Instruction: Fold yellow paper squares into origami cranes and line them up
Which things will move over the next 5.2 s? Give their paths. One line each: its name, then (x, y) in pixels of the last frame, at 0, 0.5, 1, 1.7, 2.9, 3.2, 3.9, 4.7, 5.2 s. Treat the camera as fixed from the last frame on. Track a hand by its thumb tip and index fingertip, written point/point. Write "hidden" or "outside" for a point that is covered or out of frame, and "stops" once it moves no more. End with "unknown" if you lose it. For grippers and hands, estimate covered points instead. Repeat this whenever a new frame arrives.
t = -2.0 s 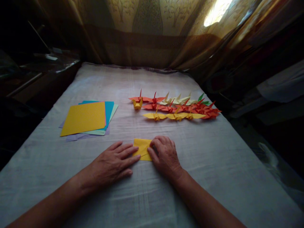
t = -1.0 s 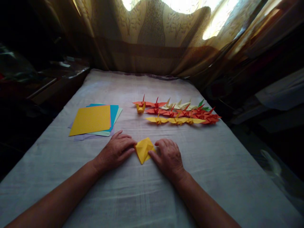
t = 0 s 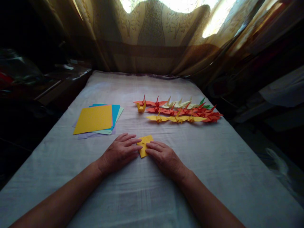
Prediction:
left hand: (135, 152)/(141, 149) (141, 152)/(141, 150) (140, 150)/(140, 149) (142, 148)/(139, 149) (143, 148)/(146, 146) (142, 148)/(145, 146) (142, 147)/(145, 146) (141, 147)/(145, 145) (140, 149)/(146, 146)
right hand: (149, 153)/(144, 152) (149, 154)/(146, 152) (149, 152)/(146, 152) (152, 148)/(152, 150) (153, 150)/(149, 144) (148, 163)/(145, 149) (145, 160)/(146, 141) (157, 150)/(154, 145) (154, 147)/(152, 147)

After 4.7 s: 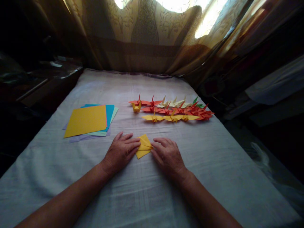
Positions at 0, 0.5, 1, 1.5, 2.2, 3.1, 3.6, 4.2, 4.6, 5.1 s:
left hand: (137, 148)/(141, 145) (136, 150)/(142, 146) (139, 153)/(143, 147) (140, 160)/(145, 150) (135, 156)/(139, 151) (136, 155)/(140, 150) (135, 154)/(140, 150) (134, 155)/(138, 149) (130, 149)/(136, 146) (136, 154)/(140, 152)
right hand: (153, 150)/(151, 145) (151, 147)/(149, 147) (151, 147)/(150, 147) (149, 147)/(150, 147) (152, 147)/(149, 147) (148, 137)/(145, 137) (148, 138)/(145, 136) (146, 151)/(145, 150) (147, 151)/(147, 149) (149, 148)/(145, 148)

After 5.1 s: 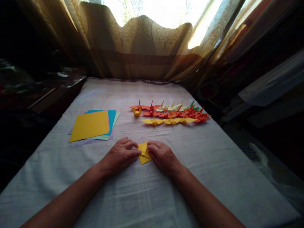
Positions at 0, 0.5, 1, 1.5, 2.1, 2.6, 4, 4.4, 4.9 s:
folded yellow origami paper: (144, 153) (144, 153) (144, 151) (145, 149) (144, 149) (144, 149) (146, 146) (146, 151) (146, 152)
right hand: (150, 150)/(146, 151) (149, 150)/(145, 151) (147, 160)/(146, 157) (150, 155)/(150, 157) (150, 153)/(151, 155) (148, 154)/(151, 154) (158, 153)/(151, 144) (152, 152)/(148, 148) (152, 152)/(150, 142)

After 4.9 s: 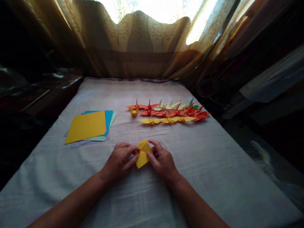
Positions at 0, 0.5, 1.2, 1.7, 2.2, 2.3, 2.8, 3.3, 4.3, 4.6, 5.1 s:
folded yellow origami paper: (143, 153) (138, 150) (137, 148) (138, 147) (139, 147) (138, 147) (139, 148) (138, 148) (139, 152) stops
left hand: (136, 155)/(138, 153) (134, 152)/(137, 150) (134, 158)/(132, 160) (132, 153)/(131, 156) (132, 154)/(134, 154) (133, 154)/(134, 154) (132, 154)/(132, 153) (129, 151)/(129, 153) (130, 151)/(133, 150) (135, 157)/(135, 150) (135, 159)/(136, 155)
right hand: (149, 153)/(147, 142) (145, 158)/(141, 152) (142, 156)/(140, 154) (146, 150)/(146, 153) (146, 150)/(146, 152) (142, 151)/(145, 150) (149, 149)/(149, 149) (148, 148)/(147, 149) (149, 146)/(140, 144) (148, 150)/(141, 149) (149, 152)/(141, 147)

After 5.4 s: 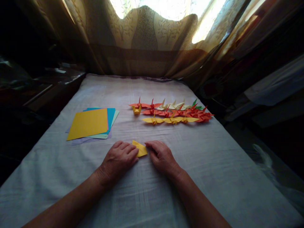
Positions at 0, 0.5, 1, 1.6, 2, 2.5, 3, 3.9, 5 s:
folded yellow origami paper: (140, 149) (136, 149) (134, 146) (134, 147) (133, 146) (133, 148) (136, 144) (137, 148) (139, 153)
left hand: (138, 155)/(137, 153) (128, 157)/(131, 157) (128, 155)/(132, 155) (128, 163)/(133, 156) (129, 168)/(133, 156) (126, 169)/(130, 158) (123, 152)/(129, 142) (135, 149)/(138, 147) (138, 159)/(143, 149)
right hand: (152, 151)/(143, 145) (142, 153)/(139, 152) (141, 146)/(142, 149) (140, 144)/(143, 148) (139, 149)/(135, 141) (135, 160)/(135, 143) (138, 155)/(140, 138) (144, 149)/(142, 144) (143, 151)/(137, 149)

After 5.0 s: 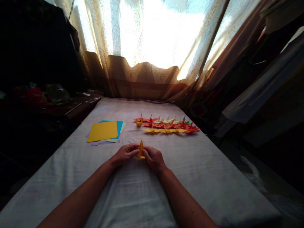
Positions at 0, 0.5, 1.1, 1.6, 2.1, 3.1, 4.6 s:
folded yellow origami paper: (141, 151) (139, 152) (137, 148) (136, 147) (138, 148) (138, 148) (137, 154)
left hand: (141, 151)/(144, 149) (141, 152)/(143, 152) (137, 147)/(138, 146) (135, 147)/(137, 143) (137, 149)/(139, 144) (141, 152)/(138, 150) (138, 151)/(135, 150)
right hand: (144, 150)/(139, 149) (143, 151)/(140, 148) (141, 153)/(141, 148) (143, 153)/(138, 148) (137, 154)/(140, 147) (142, 152)/(141, 149) (143, 153)/(141, 154)

